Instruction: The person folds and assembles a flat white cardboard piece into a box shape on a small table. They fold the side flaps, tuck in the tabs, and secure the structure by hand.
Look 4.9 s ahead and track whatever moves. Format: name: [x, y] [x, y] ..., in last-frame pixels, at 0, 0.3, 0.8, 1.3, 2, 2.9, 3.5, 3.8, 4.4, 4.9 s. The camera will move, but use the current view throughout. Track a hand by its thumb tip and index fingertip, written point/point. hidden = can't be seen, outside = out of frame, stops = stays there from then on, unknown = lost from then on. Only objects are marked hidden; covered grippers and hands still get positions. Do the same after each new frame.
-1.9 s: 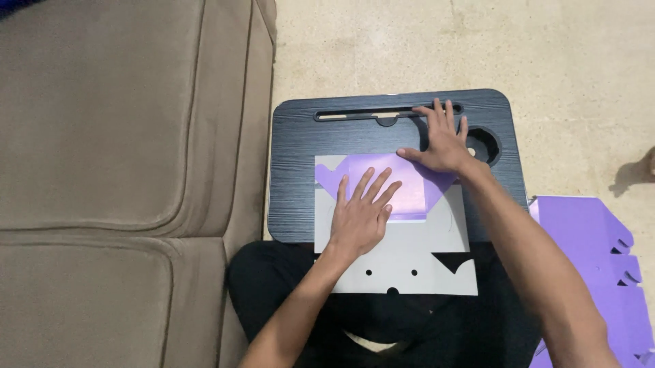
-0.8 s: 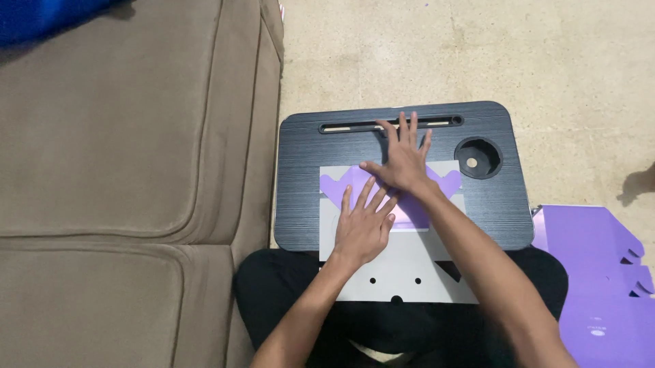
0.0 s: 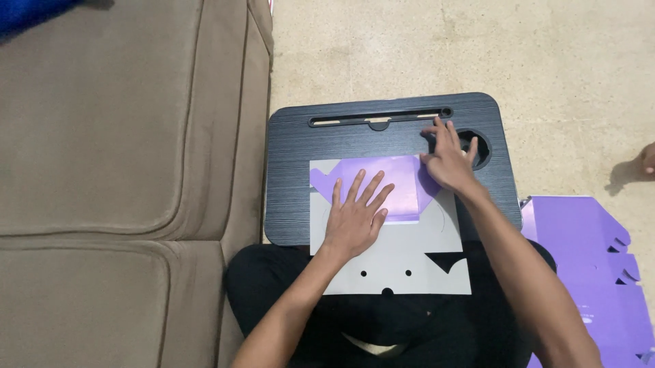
white and purple cardboard box blank: [386, 219] [386, 217] [385, 215] [378, 217] [389, 198] [383, 198] stops
left hand: [386, 210]/[393, 186] [398, 219]/[393, 187] [389, 206]/[389, 181] [376, 233]/[393, 168] [384, 128]/[381, 123] [415, 180]/[413, 166] [412, 178]/[413, 168] [396, 162]/[392, 141] [386, 168]/[402, 155] [386, 169]/[403, 156]
right hand: [420, 156]/[423, 133] [432, 175]/[440, 153] [414, 212]/[444, 147] [425, 192]/[443, 150] [420, 196]/[441, 161] [440, 181]/[449, 149] [450, 173]/[448, 158] [417, 182]/[414, 171] [419, 156]/[432, 131] [412, 158]/[448, 118]

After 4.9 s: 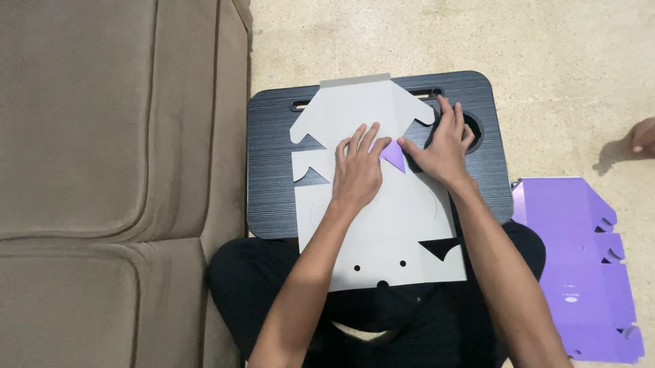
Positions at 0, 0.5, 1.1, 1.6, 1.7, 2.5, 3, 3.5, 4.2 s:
left hand: [373, 156]/[390, 141] [374, 154]/[390, 136] [378, 146]/[392, 126] [376, 146]/[391, 126] [377, 146]/[390, 126] [373, 145]/[390, 125] [375, 147]/[393, 124] [372, 145]/[388, 118] [381, 143]/[383, 118]
right hand: [400, 143]/[438, 99] [396, 143]/[435, 101] [397, 153]/[420, 106] [402, 179]/[415, 114] [402, 178]/[416, 115] [397, 168]/[426, 107] [400, 133]/[444, 95] [399, 157]/[434, 102] [403, 178]/[408, 140]

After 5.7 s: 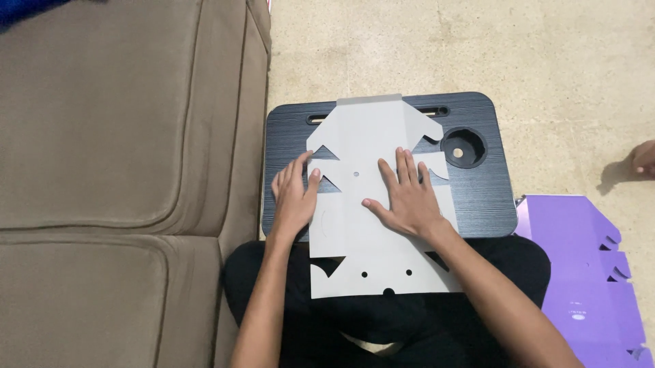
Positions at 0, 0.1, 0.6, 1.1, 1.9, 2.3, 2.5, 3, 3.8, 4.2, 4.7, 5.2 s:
left hand: [316, 170]/[310, 153] [309, 163]/[309, 143] [346, 171]/[358, 159] [350, 183]/[348, 154] [350, 177]/[342, 145] [353, 189]/[347, 147] [347, 169]/[343, 145] [351, 177]/[347, 148] [348, 184]/[338, 138] [341, 180]/[331, 141] [417, 246]/[416, 218] [414, 245]/[416, 215]
right hand: [361, 198]/[380, 163] [361, 198]/[380, 164] [365, 196]/[369, 176] [371, 193]/[371, 178] [371, 193]/[372, 180] [370, 193]/[372, 180] [370, 192]/[374, 180] [371, 193]/[374, 179] [371, 194]/[377, 167] [370, 185]/[376, 162] [452, 205]/[460, 201] [440, 233]/[455, 205]

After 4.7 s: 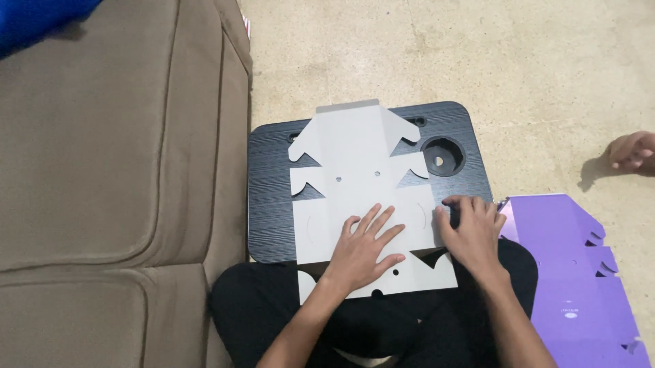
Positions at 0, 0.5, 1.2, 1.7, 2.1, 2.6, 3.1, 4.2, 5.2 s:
left hand: [406, 256]/[404, 227] [404, 255]/[404, 225] [403, 258]/[403, 226] [397, 239]/[403, 228] [387, 236]/[388, 209] [390, 238]/[390, 201] [389, 232]/[390, 199] stops
right hand: [439, 211]/[447, 206] [428, 241]/[441, 212] [437, 254]/[430, 225] [420, 250]/[420, 226] [394, 239]/[383, 234] [397, 182]/[429, 146] [398, 209]/[422, 163] [397, 185]/[417, 141] [404, 242]/[418, 188]

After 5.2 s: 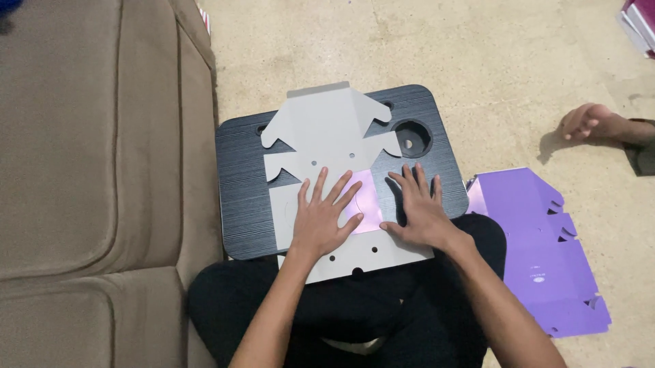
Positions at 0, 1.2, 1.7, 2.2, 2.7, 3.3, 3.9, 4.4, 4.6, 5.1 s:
left hand: [364, 215]/[362, 183] [347, 199]/[346, 179] [294, 228]/[274, 204] [318, 218]/[313, 186] [316, 213]/[315, 183] [316, 213]/[310, 181] [326, 245]/[311, 178] [315, 212]/[310, 179] [322, 212]/[308, 174] [326, 239]/[313, 175]
right hand: [379, 228]/[389, 174] [340, 215]/[344, 183] [342, 217]/[343, 182] [347, 212]/[347, 177] [336, 228]/[335, 194] stops

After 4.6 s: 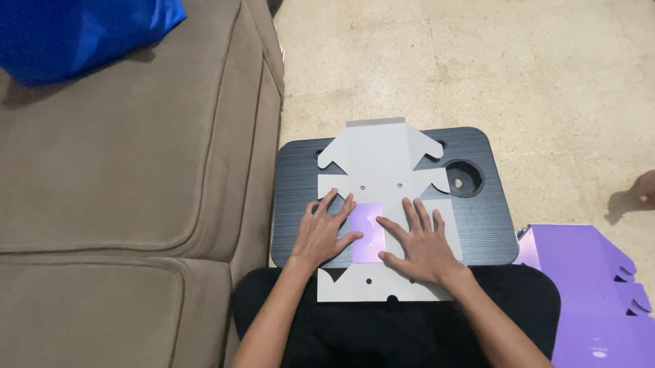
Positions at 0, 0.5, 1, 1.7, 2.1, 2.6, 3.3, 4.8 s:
left hand: [364, 235]/[355, 197] [365, 261]/[361, 198] [366, 271]/[360, 204] [368, 251]/[357, 197] [362, 267]/[364, 205] [359, 267]/[363, 209] [394, 280]/[386, 270] [363, 236]/[360, 204]
right hand: [376, 254]/[380, 220] [376, 253]/[379, 219] [377, 253]/[380, 219] [376, 253]/[379, 218] [376, 252]/[379, 218] [377, 252]/[380, 218] [391, 240]/[389, 211] [418, 231]/[420, 213]

